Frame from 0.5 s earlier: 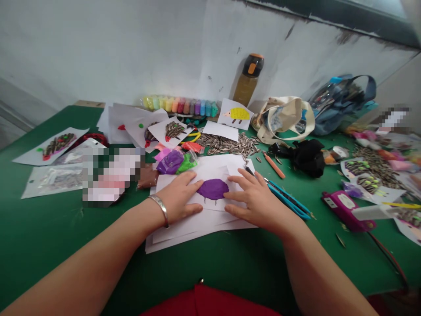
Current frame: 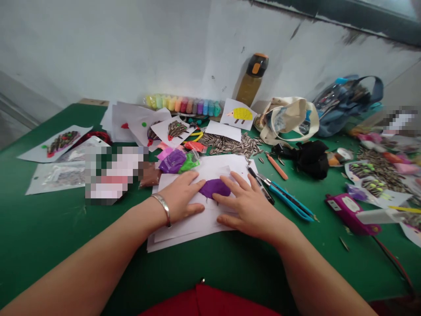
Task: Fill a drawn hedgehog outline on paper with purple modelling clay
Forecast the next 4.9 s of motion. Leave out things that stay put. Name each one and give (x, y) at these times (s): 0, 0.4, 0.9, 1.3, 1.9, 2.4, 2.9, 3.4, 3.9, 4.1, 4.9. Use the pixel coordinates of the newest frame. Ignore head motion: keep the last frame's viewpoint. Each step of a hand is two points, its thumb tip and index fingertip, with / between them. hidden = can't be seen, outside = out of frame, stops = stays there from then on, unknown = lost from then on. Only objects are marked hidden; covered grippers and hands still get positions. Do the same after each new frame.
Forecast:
right hand: (220, 218)/(213, 199) (226, 212)/(222, 203) (219, 217)/(213, 205) (227, 211)/(222, 203) (230, 209)/(224, 202) (226, 192)/(225, 172) (230, 189)/(233, 166) (227, 189)/(229, 167) (226, 184)/(230, 164) (222, 180)/(229, 162) (225, 180)/(227, 165)

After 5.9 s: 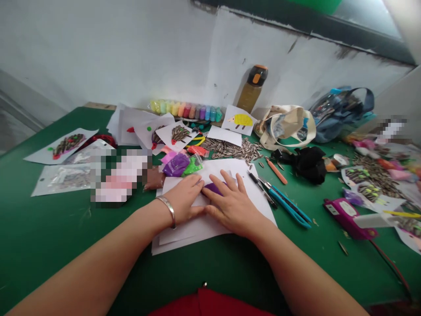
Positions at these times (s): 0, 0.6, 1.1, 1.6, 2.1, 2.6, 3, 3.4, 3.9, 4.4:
right hand: (206, 208)/(202, 190) (214, 208)/(210, 198) (209, 208)/(208, 193) (209, 215)/(206, 194) (219, 217)/(216, 199) (217, 214)/(217, 194) (212, 216)/(213, 195) (224, 208)/(227, 193) (223, 209)/(226, 194) (219, 209)/(220, 190)

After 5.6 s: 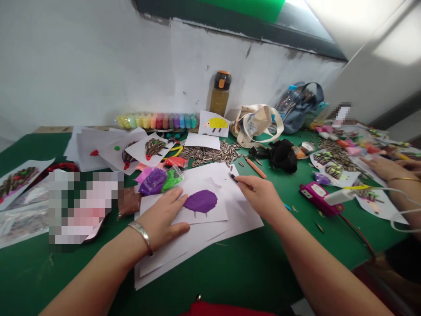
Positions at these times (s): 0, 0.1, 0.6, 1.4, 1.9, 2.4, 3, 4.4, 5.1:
sunflower seed: hidden hidden (230, 166) (211, 190) (209, 192) (212, 190) (210, 190) stops
right hand: (240, 184)/(233, 181) (243, 182)/(236, 184) (235, 168)/(229, 169) (214, 189)/(212, 193) (214, 189)/(211, 195) (219, 189)/(216, 194) (216, 191)/(214, 197) stops

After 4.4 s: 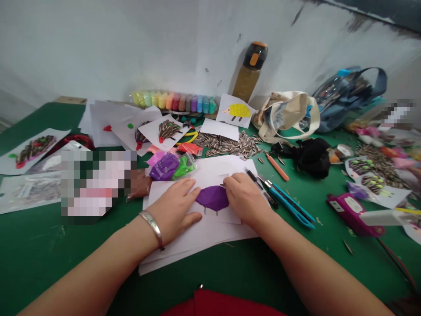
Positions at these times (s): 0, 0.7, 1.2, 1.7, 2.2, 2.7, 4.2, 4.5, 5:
sunflower seed: (222, 185) (222, 185) (222, 186) (224, 186) (223, 186) (227, 186) (231, 191) (232, 189) (228, 189)
right hand: (231, 185)/(226, 191) (230, 186)/(224, 190) (228, 186)/(222, 190) (229, 185)/(223, 190) (230, 186)/(224, 191) (231, 186)/(228, 190) (237, 194)/(236, 199) stops

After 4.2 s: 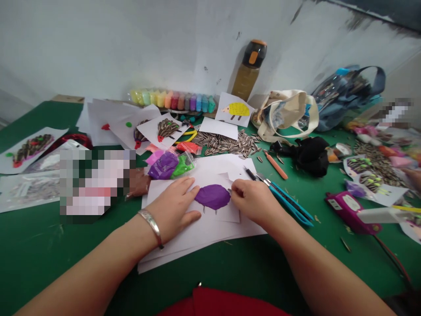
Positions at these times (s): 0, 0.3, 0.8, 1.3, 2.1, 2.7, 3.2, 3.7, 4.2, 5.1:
sunflower seed: (230, 190) (230, 188) (227, 188) hidden hidden hidden (229, 179) (232, 198) (229, 202) (228, 208)
left hand: (197, 212)/(199, 188) (197, 211)/(199, 189) (197, 212)/(199, 188) (197, 212)/(200, 190) (198, 212)/(200, 190) (197, 211)/(199, 189) (197, 212)/(199, 188) (201, 209)/(204, 185) (199, 210)/(204, 185) (188, 186)/(192, 177)
right hand: (236, 193)/(235, 198) (236, 192)/(235, 198) (234, 192)/(234, 197) (232, 189)/(230, 195) (227, 185)/(226, 192) (226, 186)/(224, 192) (236, 181)/(233, 186) (235, 196)/(232, 200) (232, 199)/(231, 203) (233, 206)/(231, 212)

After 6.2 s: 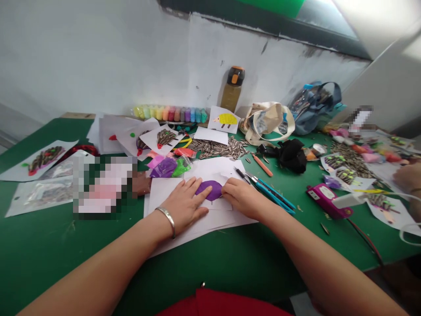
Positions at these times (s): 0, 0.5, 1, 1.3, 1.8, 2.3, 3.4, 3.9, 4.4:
sunflower seed: (221, 197) (221, 195) (225, 193) (225, 191) (227, 187) (225, 189) (224, 186) stops
right hand: (223, 193)/(223, 199) (223, 191)/(223, 198) (227, 190)/(224, 196) (227, 188)/(225, 193) (233, 185)/(229, 190) (228, 191)/(226, 193) (227, 187)/(224, 189) stops

